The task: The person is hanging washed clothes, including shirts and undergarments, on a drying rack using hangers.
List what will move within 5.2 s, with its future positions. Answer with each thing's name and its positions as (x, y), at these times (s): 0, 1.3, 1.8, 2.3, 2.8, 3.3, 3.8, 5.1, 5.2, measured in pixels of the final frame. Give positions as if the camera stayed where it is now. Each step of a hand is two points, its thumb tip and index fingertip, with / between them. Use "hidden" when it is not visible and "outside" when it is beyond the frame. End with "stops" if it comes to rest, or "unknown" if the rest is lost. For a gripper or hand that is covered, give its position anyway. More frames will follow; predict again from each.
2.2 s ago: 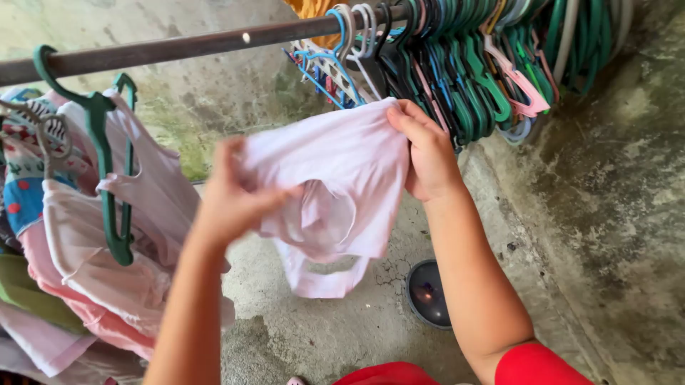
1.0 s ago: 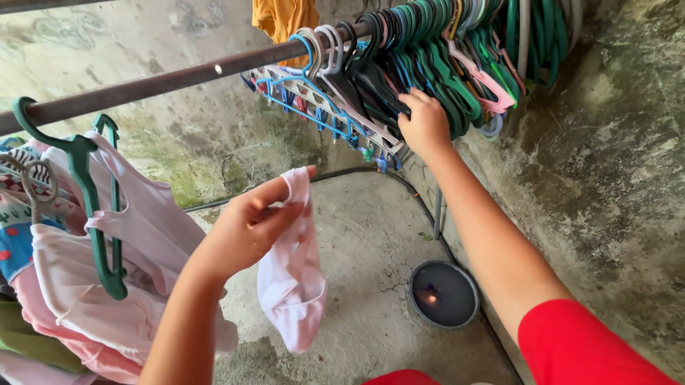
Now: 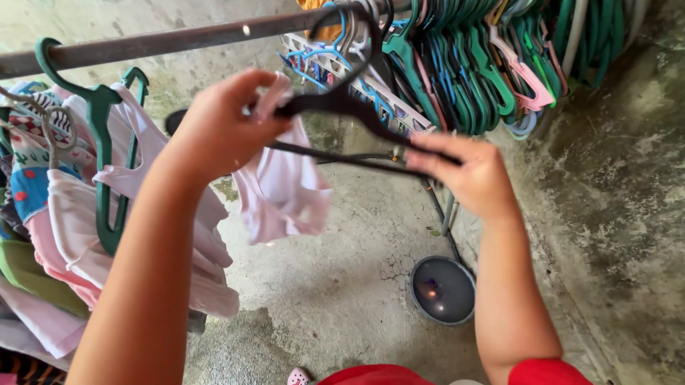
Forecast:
pale pink tank top: (280, 187) (290, 219) (273, 218) (272, 182) (219, 165) (183, 203) stops
black plastic hanger: (326, 112) (272, 140) (266, 107) (224, 88) (174, 114) hidden hidden hidden hidden
left hand: (294, 136)/(289, 92) (239, 160)/(222, 149) (191, 125)/(197, 118) (284, 207)/(266, 183) (264, 218)/(245, 207) (209, 298)/(203, 290) outside outside outside
right hand: (415, 162)/(416, 139) (376, 137)/(379, 122) (388, 128)/(382, 130) (309, 144)/(304, 128) (190, 215)/(186, 168) (187, 320)/(184, 287) outside outside outside

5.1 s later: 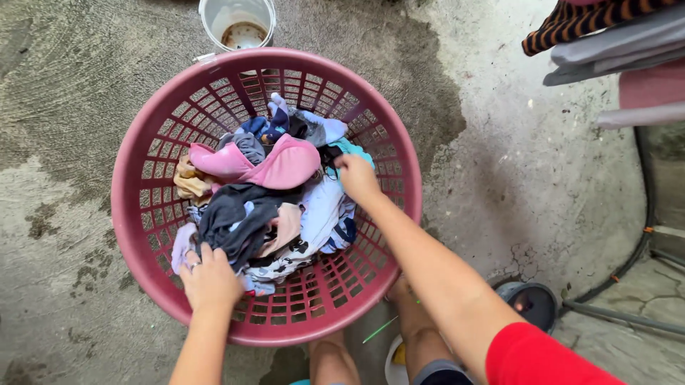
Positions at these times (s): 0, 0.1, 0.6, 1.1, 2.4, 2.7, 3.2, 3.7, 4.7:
teal underwear with dark waistband: (353, 155) (352, 162) (352, 169) (344, 188) hidden outside outside outside outside
dark gray tank top: (236, 219) (236, 214) (229, 215) (173, 231) hidden hidden outside hidden hidden
small lavender sock with pink toe: hidden hidden (256, 223) (229, 242) hidden hidden outside outside outside
left hand: (234, 268)/(216, 251) (245, 243)/(214, 240) (189, 214)/(193, 220) (189, 298)/(191, 308) unknown
right hand: (341, 168)/(335, 162) (334, 188)/(337, 185) (343, 197)/(347, 185) (353, 207)/(363, 200) outside outside unknown

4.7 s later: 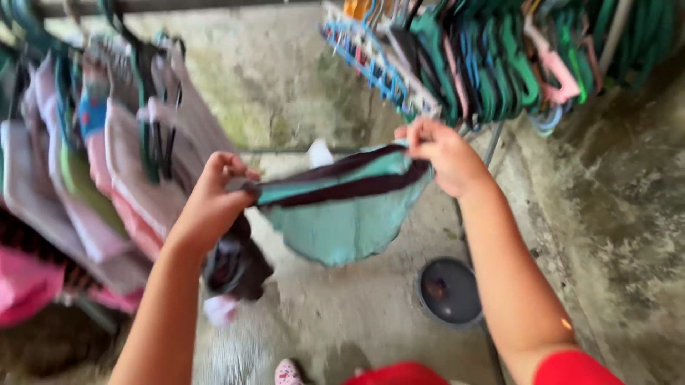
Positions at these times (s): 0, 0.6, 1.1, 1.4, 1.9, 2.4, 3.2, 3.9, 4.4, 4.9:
teal underwear with dark waistband: (337, 209) (353, 175) (321, 155) (341, 113) (357, 143) (339, 156) (347, 150) (354, 174) (356, 176) (264, 112)
dark gray tank top: (238, 265) (299, 196) (276, 171) (291, 150) (300, 160) (257, 164) (274, 174) (253, 176) (261, 167) (290, 210)
small blue hanger: (364, 56) (364, 56) (395, 77) (365, 85) (371, 74) (328, 82) (345, 96) (354, 99) (339, 86) (242, 55)
small lavender sock with pink toe: (221, 310) (283, 220) (278, 211) (282, 189) (299, 210) (238, 195) (270, 209) (254, 217) (257, 209) (286, 246)
left hand: (254, 192)/(245, 173) (311, 131)/(318, 110) (291, 95)/(304, 78) (309, 84)/(336, 58) (313, 61)/(323, 55) (262, 79)/(278, 64) (302, 99)/(300, 93) (268, 140)/(295, 102) (293, 94)/(280, 77) (289, 156)/(300, 152)
right hand: (412, 143)/(419, 129) (400, 54)/(409, 47) (422, 74)/(423, 79) (395, 86)/(393, 81) (369, 125)/(372, 107) (395, 128)/(392, 105) (373, 110)/(371, 82) (398, 109)/(388, 88) (380, 109)/(385, 96) (278, 83)/(261, 52)

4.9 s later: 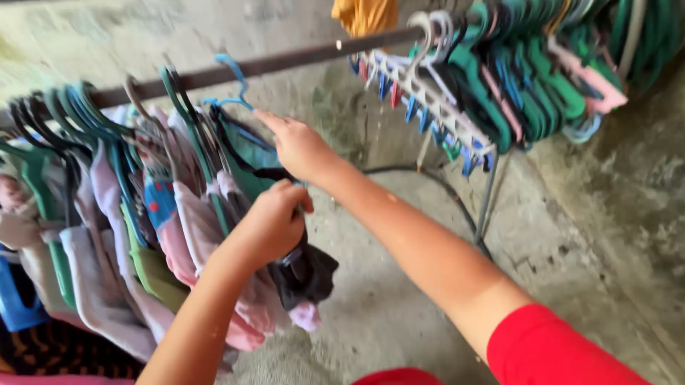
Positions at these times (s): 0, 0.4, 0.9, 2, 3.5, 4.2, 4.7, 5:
teal underwear with dark waistband: (248, 155) (238, 178) stops
dark gray tank top: (303, 273) (298, 249) (351, 263) outside (372, 348) (328, 278) (359, 254) (384, 280)
small blue hanger: (241, 115) (189, 170) stops
small lavender sock with pink toe: (305, 315) (304, 292) (381, 243) outside hidden hidden hidden hidden
green plastic hanger: hidden hidden (487, 145) (487, 145) (487, 145) (656, 177) (466, 200) (427, 166)
left hand: (296, 213)/(307, 207) (307, 173)/(311, 166) (341, 214)/(339, 210) outside (330, 293)/(328, 284) (302, 197)/(303, 192) (369, 189)/(357, 141) (372, 166)/(356, 136)
right hand: (276, 136)/(256, 107) (364, 202)/(349, 191) (381, 248)/(376, 236) outside (422, 158)/(430, 115) (665, 247)/(665, 195) (508, 232)/(500, 198) (504, 203)/(509, 180)

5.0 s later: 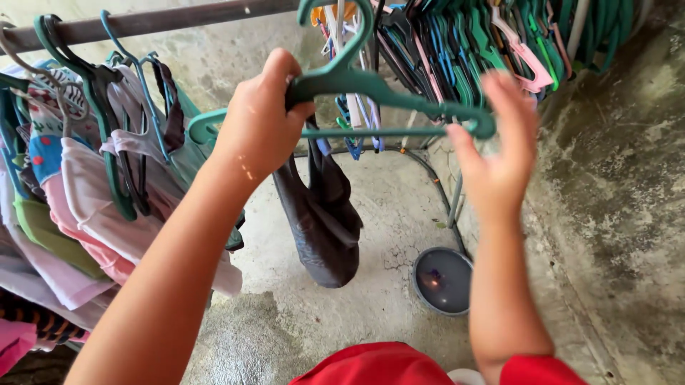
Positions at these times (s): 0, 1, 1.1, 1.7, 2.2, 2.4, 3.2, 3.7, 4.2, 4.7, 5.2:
dark gray tank top: (319, 214) (304, 219) (308, 224) (302, 204) (260, 170) (215, 187) hidden hidden hidden hidden hidden
green plastic hanger: (337, 94) (249, 149) (252, 153) (266, 108) (204, 85) (150, 107) hidden hidden hidden hidden hidden
left hand: (312, 108)/(294, 76) (224, 149)/(211, 133) (237, 155)/(222, 143) (205, 140)/(167, 116) (224, 194)/(197, 178) (216, 218)/(191, 204) outside outside outside outside outside
right hand: (431, 147)/(432, 123) (394, 176)/(385, 158) (385, 159)/(371, 141) (387, 140)/(376, 121) (266, 132)/(261, 99) (188, 169)/(177, 133) outside outside outside outside outside

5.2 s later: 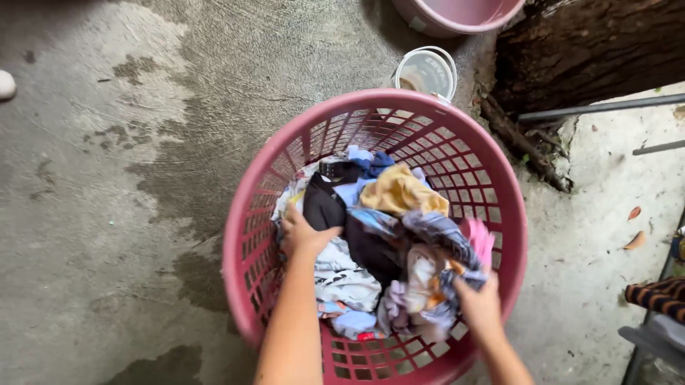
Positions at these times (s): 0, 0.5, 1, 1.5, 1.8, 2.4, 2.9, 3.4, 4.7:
pale lavender shirt: (351, 190) (351, 190) (368, 193) (375, 265) (423, 344) hidden hidden outside outside
tan cloth: (401, 192) (455, 185) hidden hidden hidden hidden hidden hidden hidden
black garment: (342, 225) (433, 256) (467, 216) (467, 216) (467, 216) hidden hidden hidden hidden
left hand: (343, 228)/(286, 201) (446, 305)/(409, 269) (448, 294)/(443, 264) (372, 242)/(370, 232) outside unknown
right hand: (456, 282)/(468, 261) (426, 264)/(415, 260) (394, 229)/(405, 205) (402, 355)/(413, 345) outside unknown

